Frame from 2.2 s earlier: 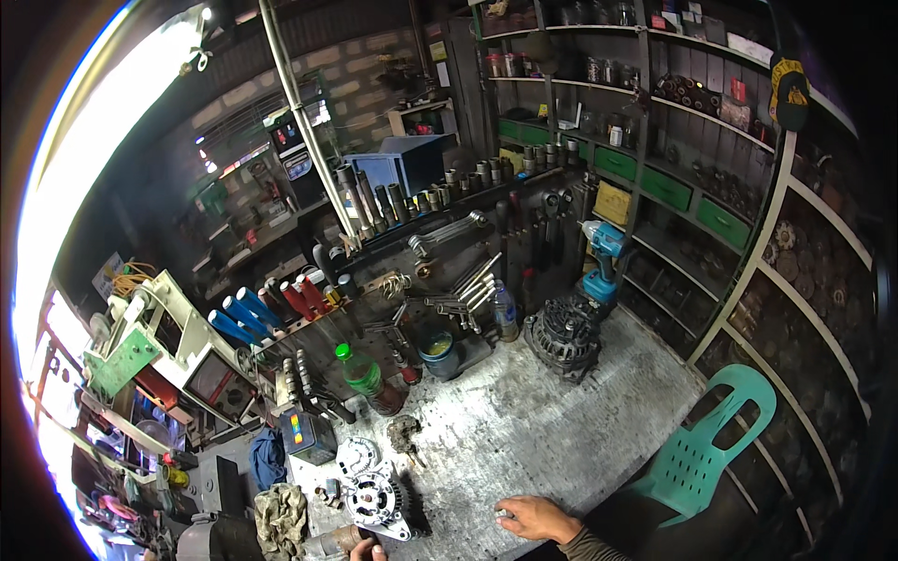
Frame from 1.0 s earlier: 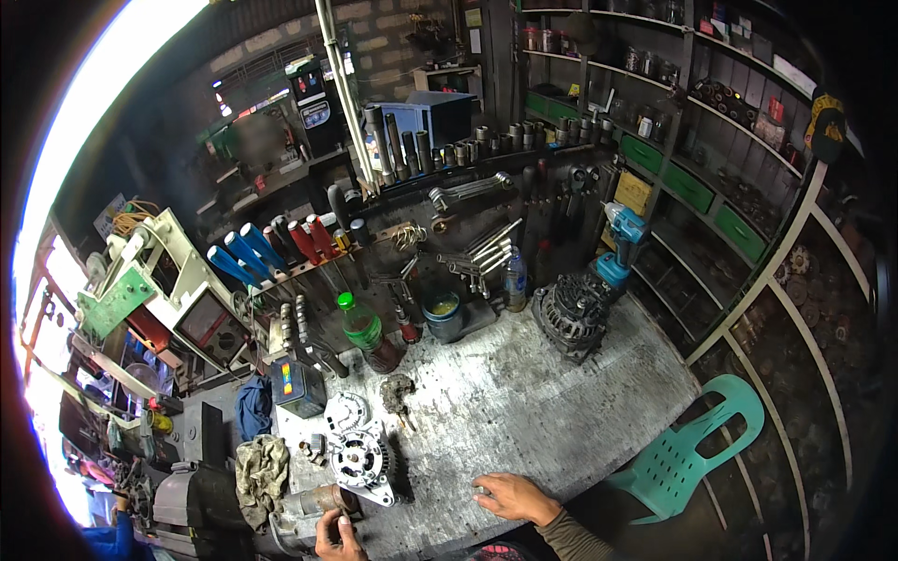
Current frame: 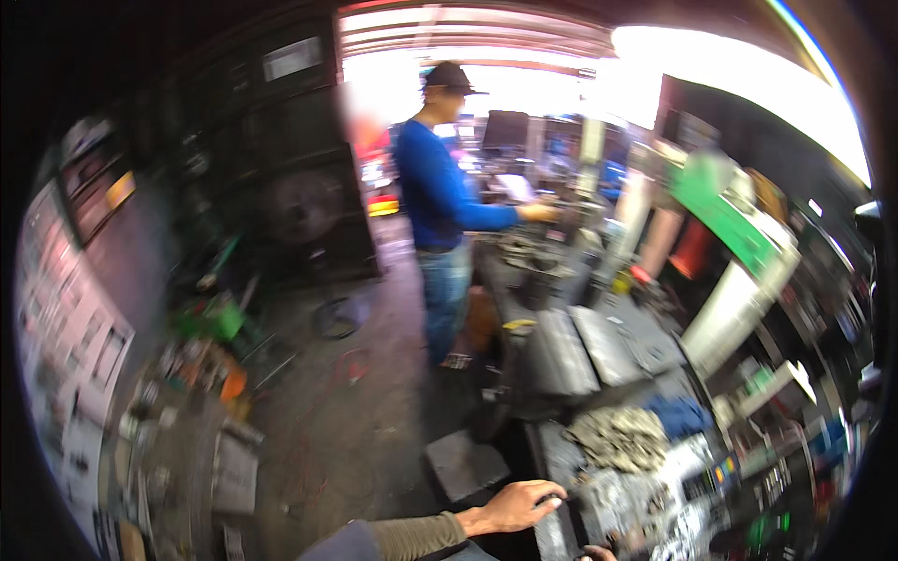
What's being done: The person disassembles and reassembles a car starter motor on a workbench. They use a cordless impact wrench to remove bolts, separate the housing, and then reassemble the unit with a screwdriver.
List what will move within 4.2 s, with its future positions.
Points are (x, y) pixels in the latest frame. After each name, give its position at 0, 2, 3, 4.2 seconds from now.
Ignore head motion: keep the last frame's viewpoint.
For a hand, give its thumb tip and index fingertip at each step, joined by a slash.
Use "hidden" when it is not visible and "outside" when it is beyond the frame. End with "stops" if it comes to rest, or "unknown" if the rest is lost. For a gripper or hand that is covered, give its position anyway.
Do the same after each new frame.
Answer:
left hand: (557, 502)/(561, 492) outside (93, 400)/(94, 400) (51, 305)/(49, 302)
right hand: (584, 559)/(587, 548) (313, 471)/(316, 475) (56, 290)/(58, 300) (35, 277)/(37, 286)

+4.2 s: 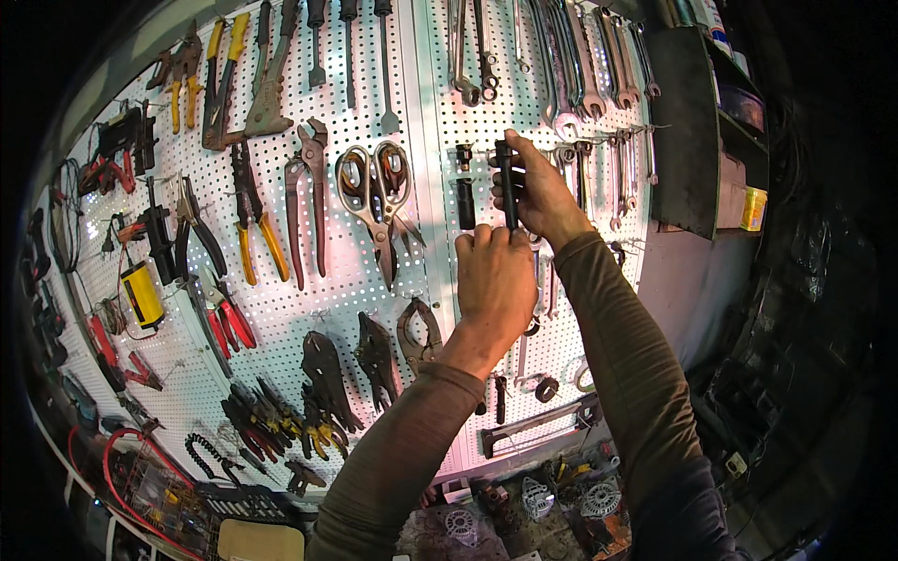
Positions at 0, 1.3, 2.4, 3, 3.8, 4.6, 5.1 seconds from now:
long black deep socket: (507, 185) (570, 318) hidden hidden hidden hidden hidden
left hand: (521, 257)/(516, 241) (526, 350)/(524, 333) unknown
right hand: (508, 132)/(493, 157) (587, 279)/(563, 272) unknown

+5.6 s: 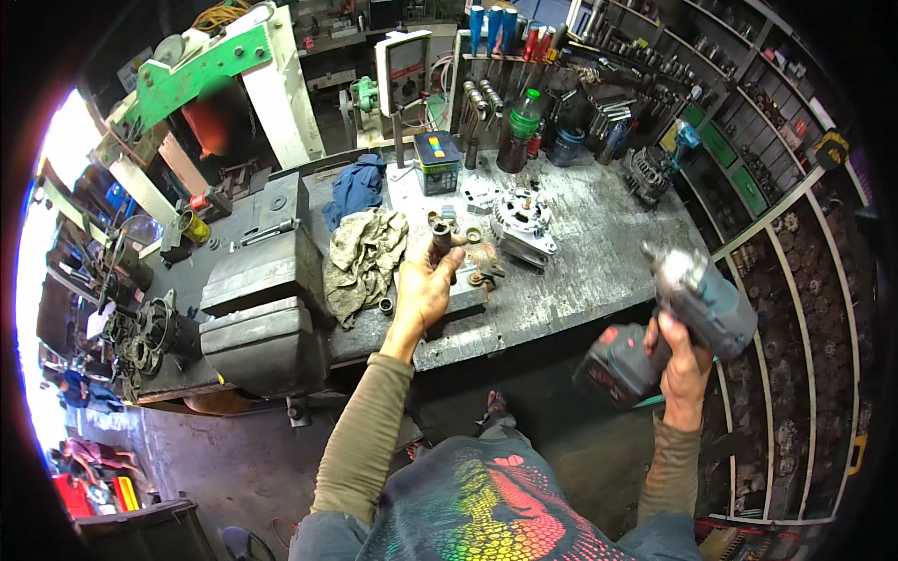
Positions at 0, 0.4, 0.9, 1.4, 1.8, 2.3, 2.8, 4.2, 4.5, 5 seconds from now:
long black deep socket: (439, 243) (451, 246) (463, 251) (465, 255) (482, 261) (513, 264) (527, 282) (524, 269) (537, 283) (596, 212)
grey-blue cordless impact wrench: (681, 323) (666, 343) (651, 318) (635, 293) (564, 207) (515, 195) (530, 203) (530, 190) (600, 209) (649, 226)
left hand: (462, 251)/(462, 242) (469, 252)/(466, 248) (470, 263)/(464, 257) (475, 270)/(468, 266) (494, 275)/(480, 262) (503, 275)/(491, 257) (445, 278)/(410, 253) (483, 290)/(473, 259) (484, 285)/(481, 277) (478, 291)/(475, 279)
right hand: (664, 315)/(662, 309) (652, 340)/(652, 333) (636, 322)/(633, 320) (617, 312)/(612, 300) (576, 254)/(554, 230) (564, 227)/(531, 211) (585, 225)/(550, 213) (593, 223)/(553, 193) (641, 260)/(611, 219) (641, 258)/(634, 238)

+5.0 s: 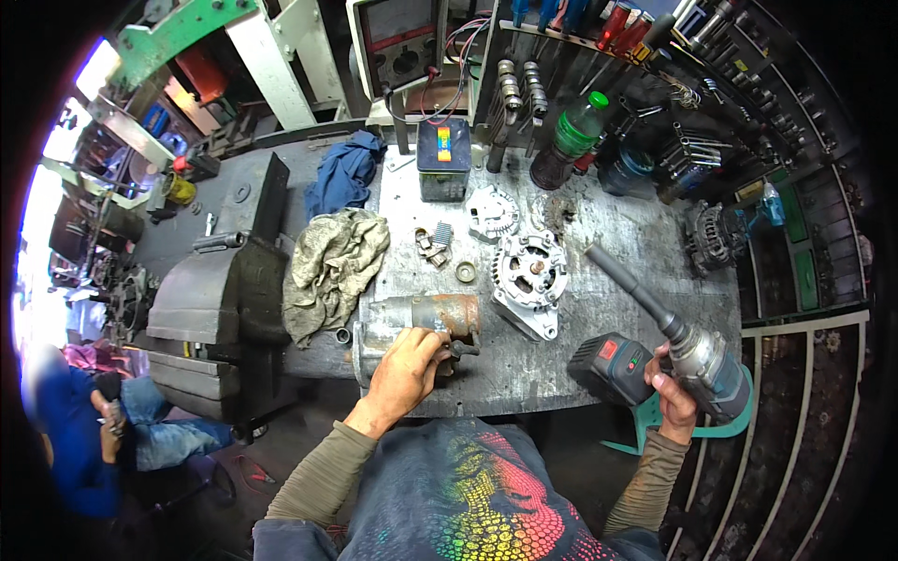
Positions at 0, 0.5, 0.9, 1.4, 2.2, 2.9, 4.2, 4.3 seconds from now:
long black deep socket: (631, 288) (646, 243) (649, 245) (658, 243) stops
grey-blue cordless impact wrench: (681, 376) (677, 342) (672, 339) (678, 348) stops
small alternator regulator and brush holder: (434, 244) (434, 244) (434, 244) (434, 244) (479, 219) (587, 235) (573, 253) (573, 253)
left hand: (444, 357)/(443, 344) (439, 362)/(438, 343) (411, 322)/(404, 310) (336, 253)/(332, 248) (371, 259)/(366, 252) (406, 239)/(406, 246) (516, 259)/(498, 253) (520, 260)/(501, 252)
right hand: (656, 380)/(662, 347) (654, 337)/(661, 311) (648, 363)/(666, 341) (482, 315)/(477, 289) (470, 233)/(483, 196) (580, 238)/(587, 225) (538, 264)/(545, 273) (540, 263)/(546, 274)

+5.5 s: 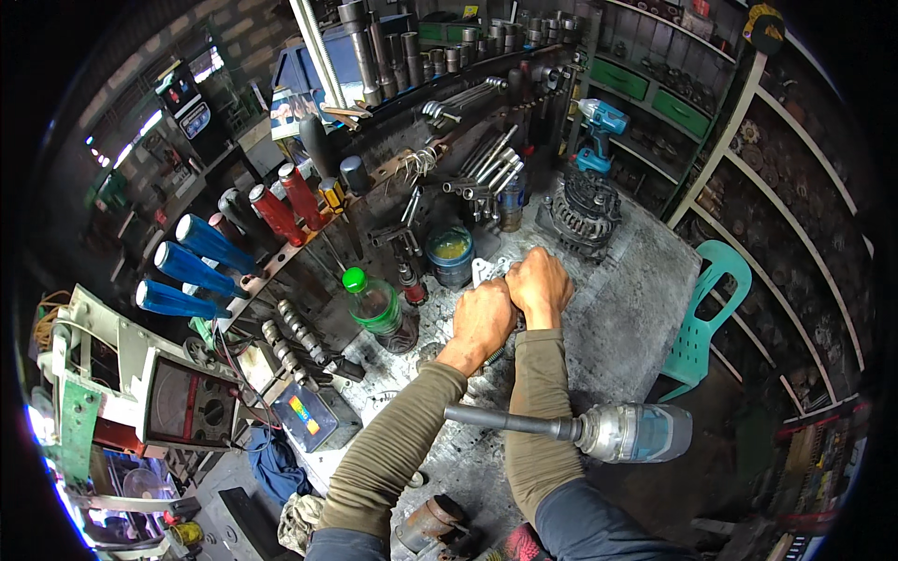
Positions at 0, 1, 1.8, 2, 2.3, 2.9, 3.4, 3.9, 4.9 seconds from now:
silver alternator body: (498, 295) (468, 337) (478, 331) stops
small metal ring: (417, 478) (417, 478) (417, 478) (417, 470) (452, 413) (439, 415) stops
left hand: (509, 299)/(496, 296) (473, 333)/(461, 338) (365, 488)/(374, 486) (376, 503)/(375, 503) (377, 495)/(374, 496) (378, 469)/(372, 467) (378, 523)/(364, 513) outside outside
right hand: (514, 269)/(526, 270) (464, 301)/(472, 294) (442, 471)/(421, 452) (434, 475)/(409, 455) (456, 423)/(458, 403) (471, 466)/(466, 440) (458, 544)/(440, 530) (500, 543)/(460, 535) (525, 511)/(516, 497)

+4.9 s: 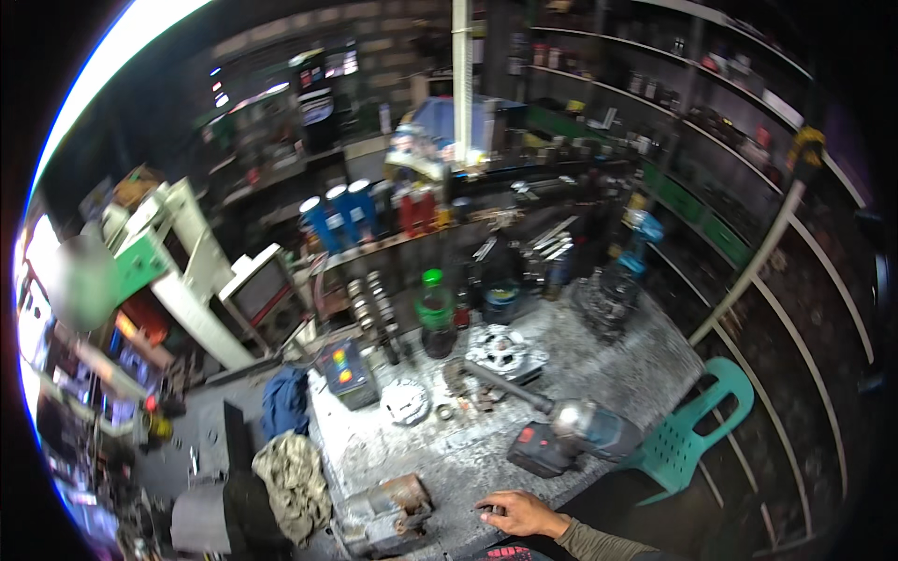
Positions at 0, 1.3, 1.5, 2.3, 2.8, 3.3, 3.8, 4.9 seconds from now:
long black deep socket: (505, 384) hidden hidden (340, 433) (356, 427) (343, 459) hidden hidden
grey-blue cordless impact wrench: (578, 436) (580, 443) (574, 446) (566, 443) (548, 449) (546, 480) (543, 512) (543, 512)
left hand: outside (513, 411)/(525, 400) (453, 398)/(447, 391) (354, 433)/(360, 412) (356, 434)/(351, 421) (334, 554)/(323, 548) outside outside
right hand: (483, 518)/(479, 505) (544, 462)/(542, 443) (544, 471)/(545, 451) (579, 457)/(578, 429) (576, 430)/(575, 411) (573, 505)/(579, 494) outside outside

